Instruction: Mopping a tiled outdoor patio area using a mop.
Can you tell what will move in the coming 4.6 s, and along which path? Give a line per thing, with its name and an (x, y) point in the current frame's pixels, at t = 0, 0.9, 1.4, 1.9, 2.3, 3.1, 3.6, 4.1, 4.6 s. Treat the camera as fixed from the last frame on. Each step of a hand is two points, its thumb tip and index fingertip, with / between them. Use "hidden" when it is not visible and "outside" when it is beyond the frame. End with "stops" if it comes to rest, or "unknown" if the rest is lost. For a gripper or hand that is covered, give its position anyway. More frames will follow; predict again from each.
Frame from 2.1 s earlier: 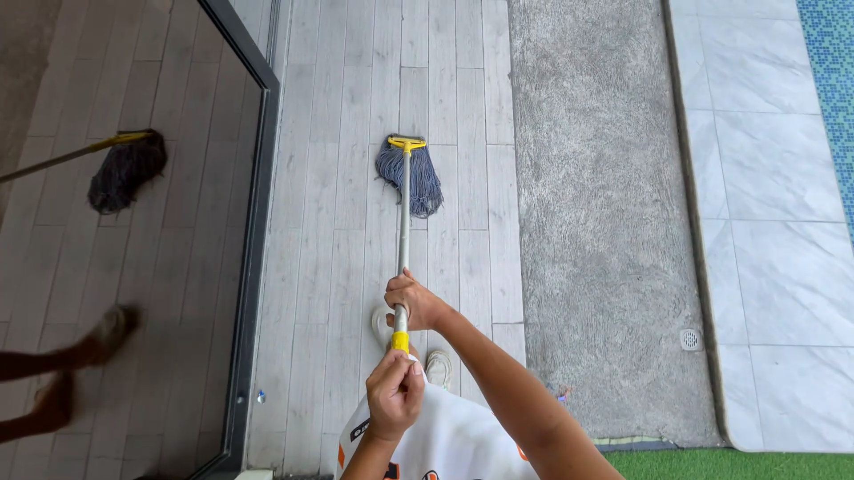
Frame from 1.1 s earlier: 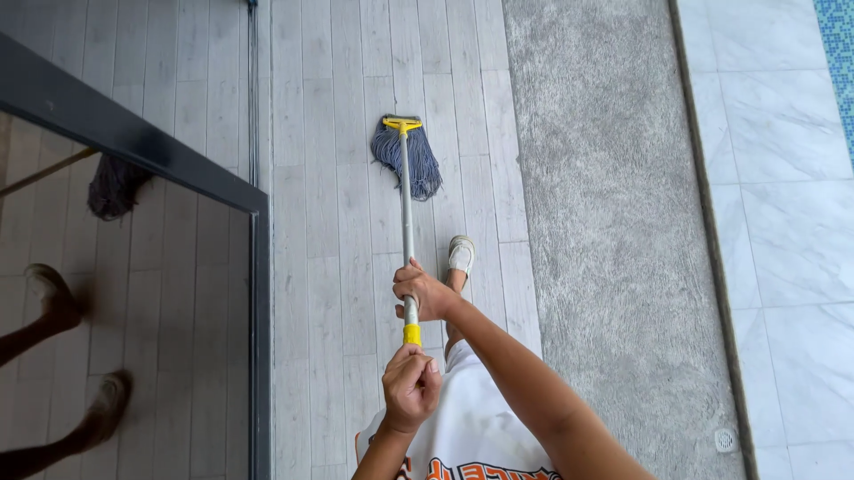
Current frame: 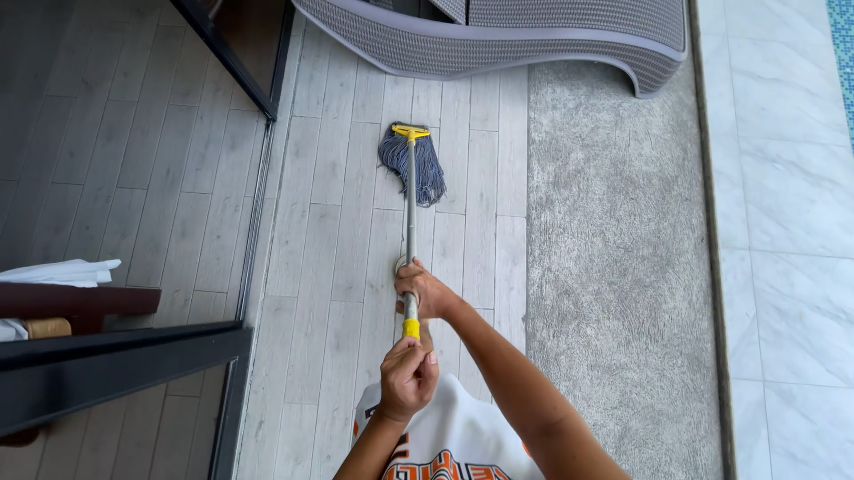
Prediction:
string mop with silver and yellow handle: (411, 224) outside outside (366, 24) (373, 162) (379, 127) (365, 138) (356, 238) (357, 465)
left hand: (431, 352)/(428, 374) outside outside (385, 1)/outside (385, 130)/(383, 128) (381, 110)/(378, 106) (360, 119)/(356, 120) (349, 192)/(339, 206) (336, 327)/(321, 347)
right hand: (402, 310)/(406, 304) outside outside outside outside outside outside (332, 68)/(323, 83) (345, 343)/(332, 354)

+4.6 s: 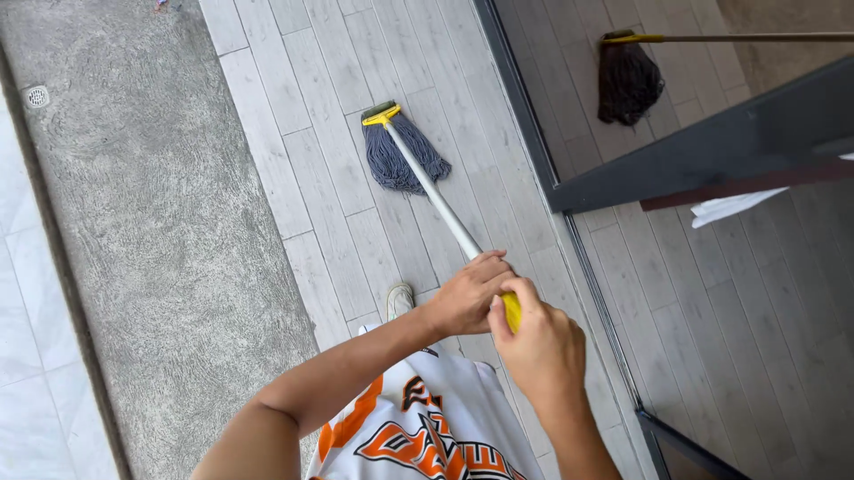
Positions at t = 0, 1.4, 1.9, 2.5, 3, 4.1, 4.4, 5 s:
string mop with silver and yellow handle: (440, 204) outside outside outside outside outside outside outside
left hand: (512, 307)/(518, 287) outside outside outside outside outside outside outside
right hand: (502, 306)/(509, 291) outside outside outside outside outside outside outside

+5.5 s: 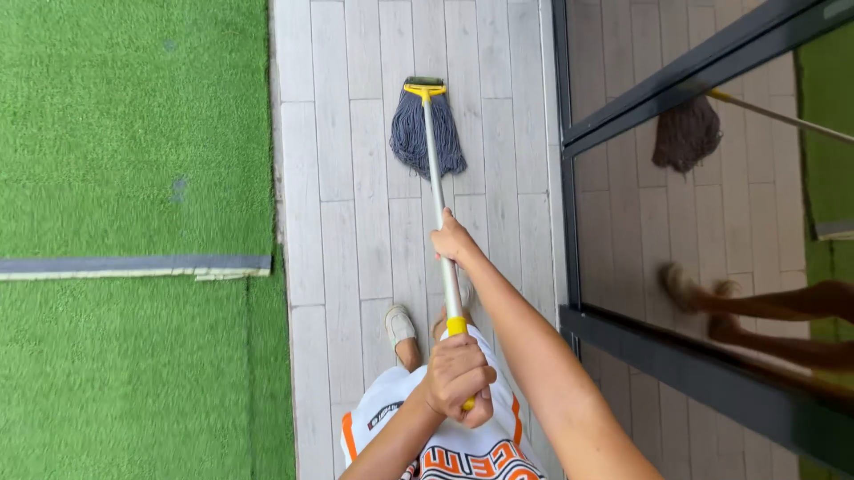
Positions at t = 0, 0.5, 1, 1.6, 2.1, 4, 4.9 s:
string mop with silver and yellow handle: (438, 200) outside outside outside outside outside outside
left hand: (486, 393)/(487, 386) (495, 93)/(498, 80) outside outside outside outside outside
right hand: (439, 234)/(449, 209) (444, 65)/(452, 48) outside outside outside outside outside

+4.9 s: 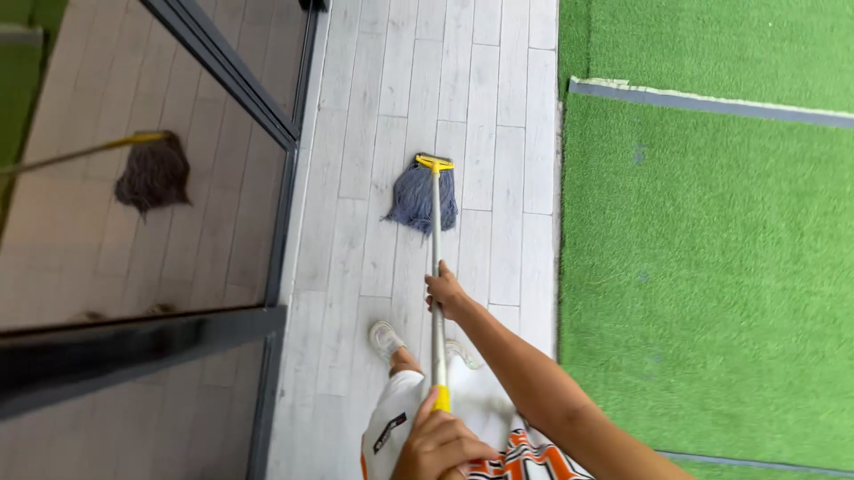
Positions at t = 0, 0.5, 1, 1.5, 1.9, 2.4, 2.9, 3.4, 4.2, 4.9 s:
string mop with silver and yellow handle: (436, 260) (405, 217) (404, 122) outside outside outside outside outside outside outside
left hand: (472, 464)/(489, 460) (424, 380)/(424, 393) (405, 241)/(392, 246) (456, 20)/(452, 29) outside outside outside outside outside outside
right hand: (429, 277)/(438, 263) (406, 240)/(421, 230) (403, 163)/(421, 156) (431, 48)/(443, 47) outside outside outside outside outside outside

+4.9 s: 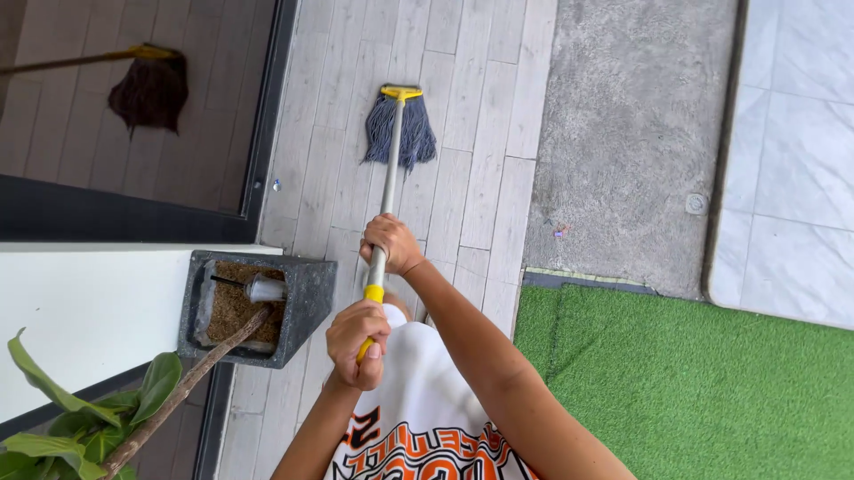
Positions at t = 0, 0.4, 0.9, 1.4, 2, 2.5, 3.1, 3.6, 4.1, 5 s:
string mop with silver and yellow handle: (390, 187) (379, 46) outside outside outside outside outside outside outside outside
left hand: (384, 346)/(391, 340) (387, 168)/(392, 172) outside outside outside outside outside outside outside outside
right hand: (365, 243)/(370, 246) (365, 131)/(381, 142) outside outside outside outside outside outside outside outside

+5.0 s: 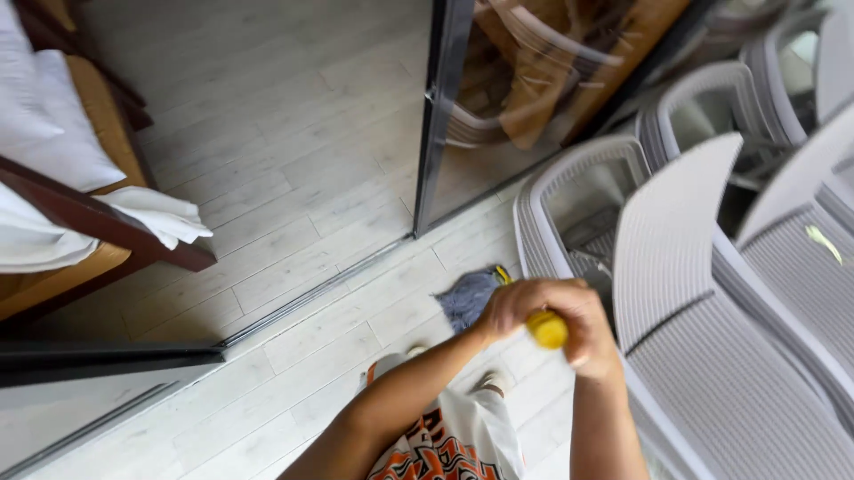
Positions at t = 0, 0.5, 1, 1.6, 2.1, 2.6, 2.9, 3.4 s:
string mop with silver and yellow handle: (514, 300) (563, 279) (406, 379) (273, 442) (499, 287) (569, 247) (488, 271) (274, 373)
left hand: (540, 310)/(540, 291) (577, 260)/(563, 253) (455, 332)/(444, 343) (311, 420)/(295, 420) (520, 256)/(513, 268) (620, 226)/(605, 240) (519, 261)/(513, 271) (342, 353)/(304, 354)
right hand: (582, 387)/(511, 328) (674, 215)/(678, 194) (554, 277)/(570, 272) (349, 378)/(361, 382) (715, 119)/(711, 123) (819, 119)/(824, 128) (684, 160)/(679, 151) (351, 326)/(346, 324)

